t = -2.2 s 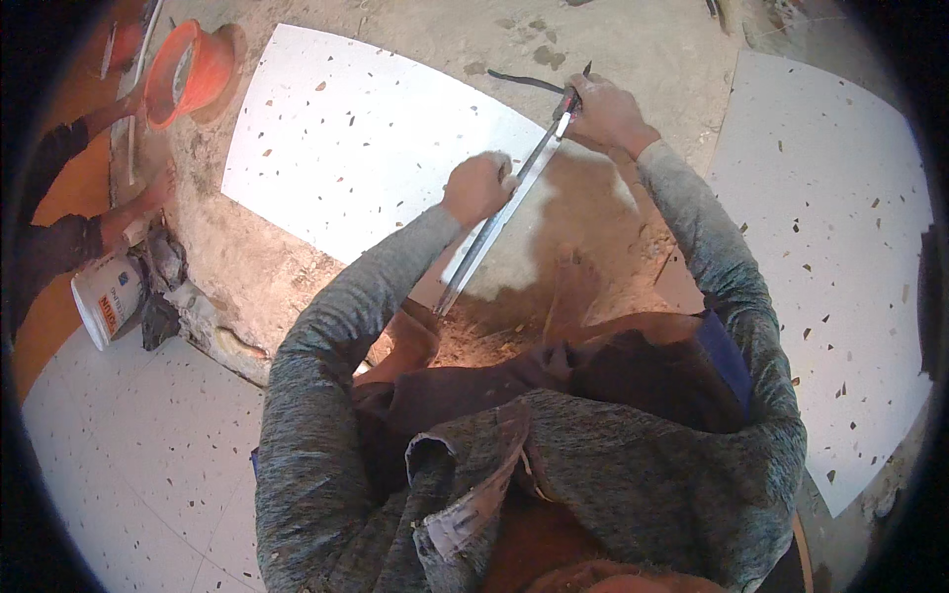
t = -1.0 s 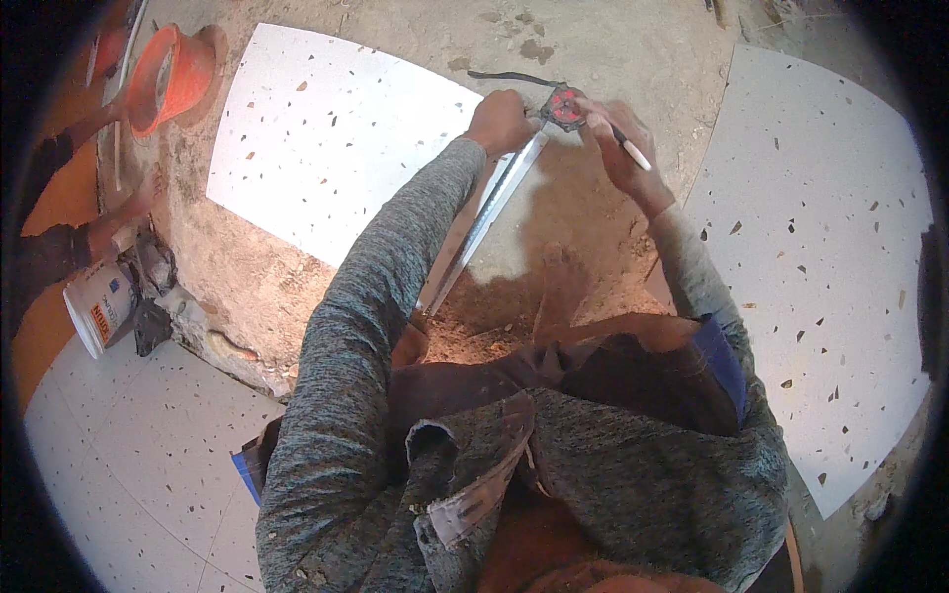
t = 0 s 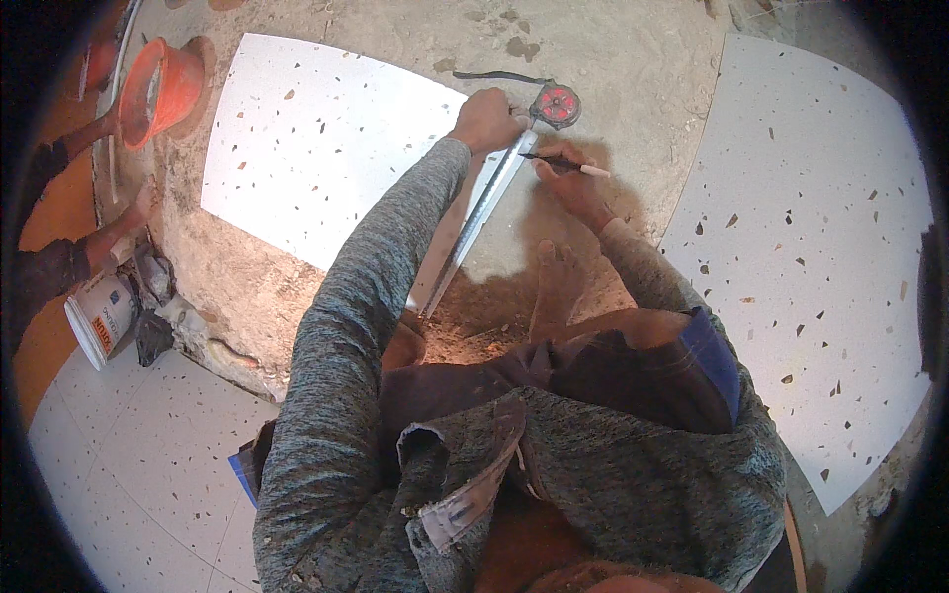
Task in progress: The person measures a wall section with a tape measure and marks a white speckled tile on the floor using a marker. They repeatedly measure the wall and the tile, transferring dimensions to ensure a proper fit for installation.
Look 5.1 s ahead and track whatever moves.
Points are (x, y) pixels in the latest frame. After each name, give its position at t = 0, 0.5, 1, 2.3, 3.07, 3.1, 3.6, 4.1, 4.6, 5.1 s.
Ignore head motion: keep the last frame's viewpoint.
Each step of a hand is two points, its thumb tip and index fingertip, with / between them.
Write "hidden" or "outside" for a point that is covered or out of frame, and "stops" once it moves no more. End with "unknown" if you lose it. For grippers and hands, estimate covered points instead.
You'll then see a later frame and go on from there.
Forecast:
red and black tape measure: (556, 105) (559, 105) (557, 106) (557, 104) (561, 116) (562, 115) (631, 48) (641, 51) stops
black marker with white cap: (568, 163) (568, 166) (563, 167) (605, 149) (580, 121) (583, 119) (633, 54) outside hidden hidden
left hand: (527, 122)/(514, 125) (526, 122)/(511, 125) (528, 122)/(513, 124) (528, 125)/(515, 126) (549, 129)/(527, 128) (548, 130)/(527, 127) (364, 56)/(345, 62) (193, 129)/(188, 136) (172, 177)/(170, 183) (188, 282)/(184, 289)
right hand: (536, 163)/(539, 159) (536, 166)/(540, 158) (533, 167)/(538, 161) (566, 136)/(569, 127) (567, 129)/(565, 87) (567, 127)/(564, 86) (625, 56)/(643, 31) outside unknown

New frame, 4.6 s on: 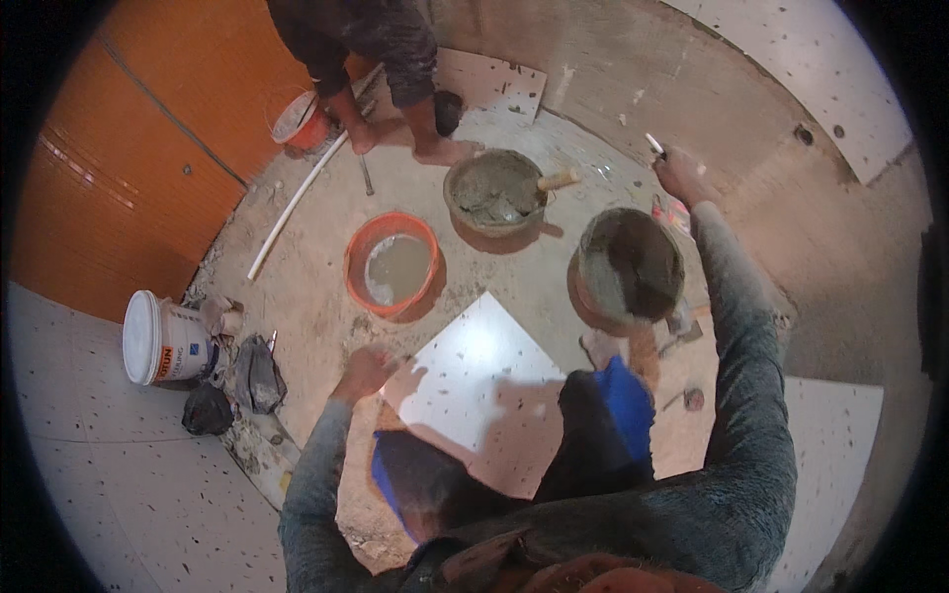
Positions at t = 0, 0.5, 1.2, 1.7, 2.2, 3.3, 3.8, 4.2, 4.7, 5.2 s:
black marker with white cap: (658, 150) (562, 97) (542, 76) (566, 5) hidden (222, 462) (347, 479) (402, 476) (487, 446) (607, 468)
narrow white speckled tile piece: (486, 86) (486, 86) (487, 80) (538, 51) (643, 34) (258, 369) (219, 441) (218, 486) (294, 496) (466, 446)
left hand: (403, 366)/(387, 362) (346, 439)/(335, 439) (359, 467)/(354, 474) (359, 398)/(355, 400) (450, 180)/(427, 156) (227, 460)/(239, 441) (214, 520)/(217, 492) (218, 562)/(211, 531) (259, 548)/(252, 518) (396, 446)/(403, 429)
right hand: (660, 157)/(666, 151) (553, 97)/(560, 102) (533, 74)/(537, 78) (556, 4)/(564, 5) outside (220, 480)/(196, 433) (347, 481)/(317, 449) (403, 473)/(384, 453) (476, 461)/(487, 464) (589, 483)/(589, 484)

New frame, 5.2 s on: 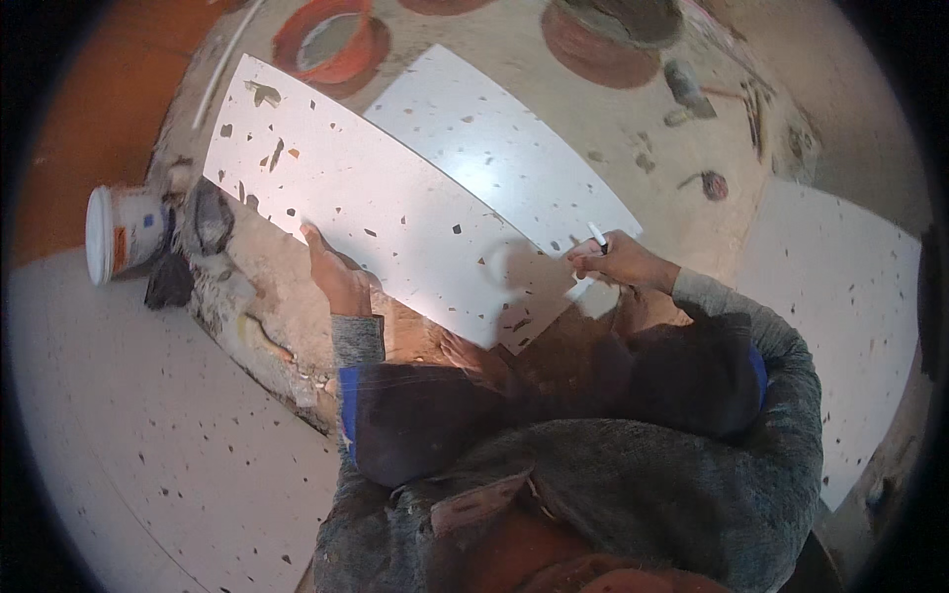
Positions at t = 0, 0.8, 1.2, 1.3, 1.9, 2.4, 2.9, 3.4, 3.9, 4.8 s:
black marker with white cap: (602, 245) (630, 263) (632, 255) (632, 255) (633, 256) (635, 259) stops
narrow white speckled tile piece: (397, 215) (481, 203) (482, 204) (482, 204) (481, 202) (491, 203) (488, 206) (491, 207) (481, 207) (482, 203)
left hand: (305, 228)/(320, 210) (409, 191)/(426, 185) (414, 187)/(429, 190) (416, 186)/(430, 191) (420, 185)/(432, 194) (434, 187)/(435, 223) (435, 195)/(424, 223) (400, 176)/(381, 189) (356, 121)/(342, 132) (348, 124)/(339, 133)
right hand: (578, 265)/(579, 270) (610, 273)/(613, 277) (613, 265)/(612, 269) (614, 264)/(613, 270) (614, 262)/(611, 263) (612, 260)/(609, 265) (612, 257)/(608, 262) (614, 257)/(611, 261) (618, 261)/(615, 263) (619, 264)/(615, 267)

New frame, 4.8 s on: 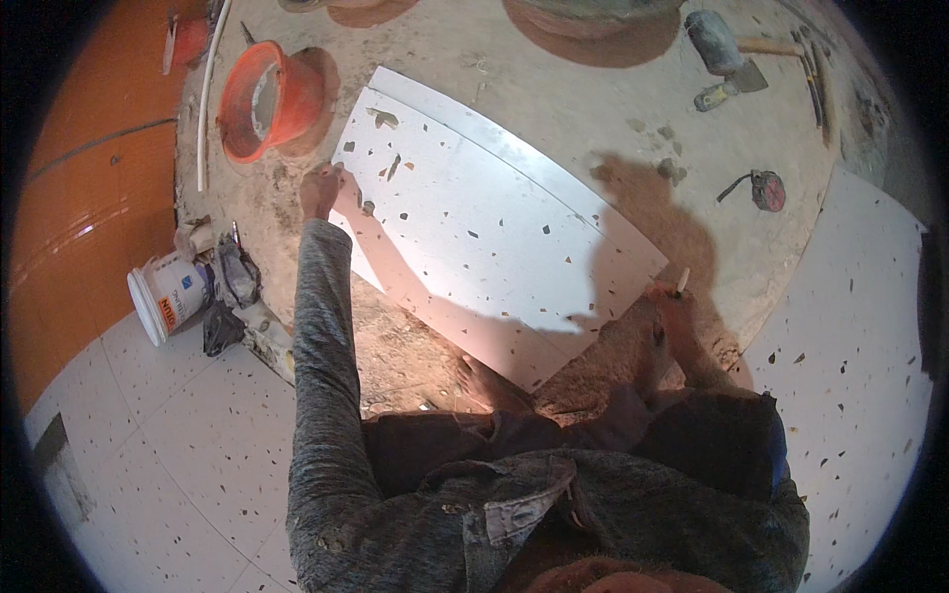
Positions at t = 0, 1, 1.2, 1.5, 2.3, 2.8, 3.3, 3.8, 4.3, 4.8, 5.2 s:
black marker with white cap: (681, 286) (691, 282) (712, 215) (501, 79) (394, 73) (407, 80) (490, 123) (614, 212) (676, 273) (689, 287) (690, 283)
left hand: (341, 163)/(337, 172) (366, 151)/(348, 141) (453, 179)/(415, 141) (479, 200)/(424, 149) unknown
right hand: (654, 291)/(651, 292) (664, 272)/(660, 275) (687, 203)/(670, 213) (485, 89)/(490, 89) (386, 80)/(388, 76) (400, 91)/(403, 85) (482, 131)/(482, 123) (605, 221)/(601, 209) (669, 279)/(666, 268) (679, 290)/(676, 279) (677, 264)/(674, 275)

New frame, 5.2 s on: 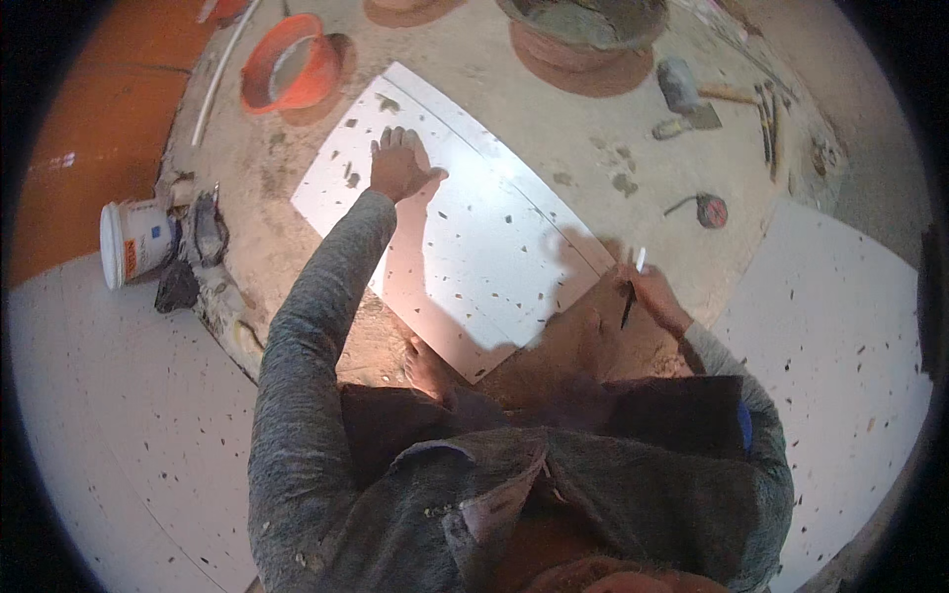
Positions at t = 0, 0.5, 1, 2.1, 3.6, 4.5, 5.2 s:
black marker with white cap: (633, 288) (608, 284) (610, 292) (490, 223) (469, 217) (572, 185) (627, 242)
narrow white speckled tile piece: (460, 222) (455, 208) (462, 206) (228, 281) hidden hidden (216, 454)
left hand: (440, 171)/(402, 130) (367, 130)/(340, 142) (359, 123)/(344, 133) (82, 369)/(78, 355) (238, 329)/(235, 322) (303, 268)/(294, 265) (345, 199)/(318, 184)
right hand: (622, 269)/(619, 281) (599, 282)/(589, 296) (600, 287)/(597, 293) (464, 193)/(457, 202) (425, 193)/(439, 200) (553, 193)/(559, 205) (614, 245)/(616, 255)

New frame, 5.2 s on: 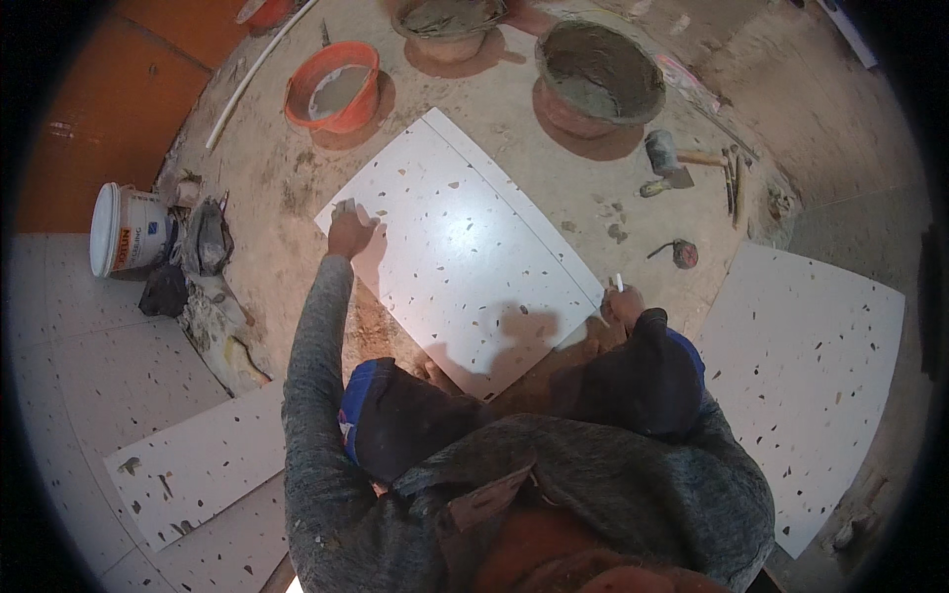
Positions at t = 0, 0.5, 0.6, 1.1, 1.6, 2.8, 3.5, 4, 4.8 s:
red and black tape measure: (685, 254) (685, 254) (685, 254) (685, 254) (685, 254) (685, 254) (685, 254) (689, 242) (903, 341)
black marker with white cap: (620, 288) (608, 254) (580, 238) (536, 246) (569, 202) (551, 204) (665, 224) (674, 246) (891, 327)
left hand: (377, 220)/(352, 201) (421, 193)/(407, 178) (476, 211)/(469, 189) (519, 249)/(522, 238) (505, 227)/(506, 226) (495, 243)/(497, 243) (414, 279)/(421, 283) (384, 269)/(396, 264) (882, 417)/(837, 255)
right hand: (609, 290)/(609, 299) (597, 250)/(595, 253) (575, 244)/(573, 246) (546, 255)/(542, 249) (573, 178)/(565, 191) (541, 214)/(538, 214) (656, 236)/(666, 232) (679, 246)/(696, 251) unknown

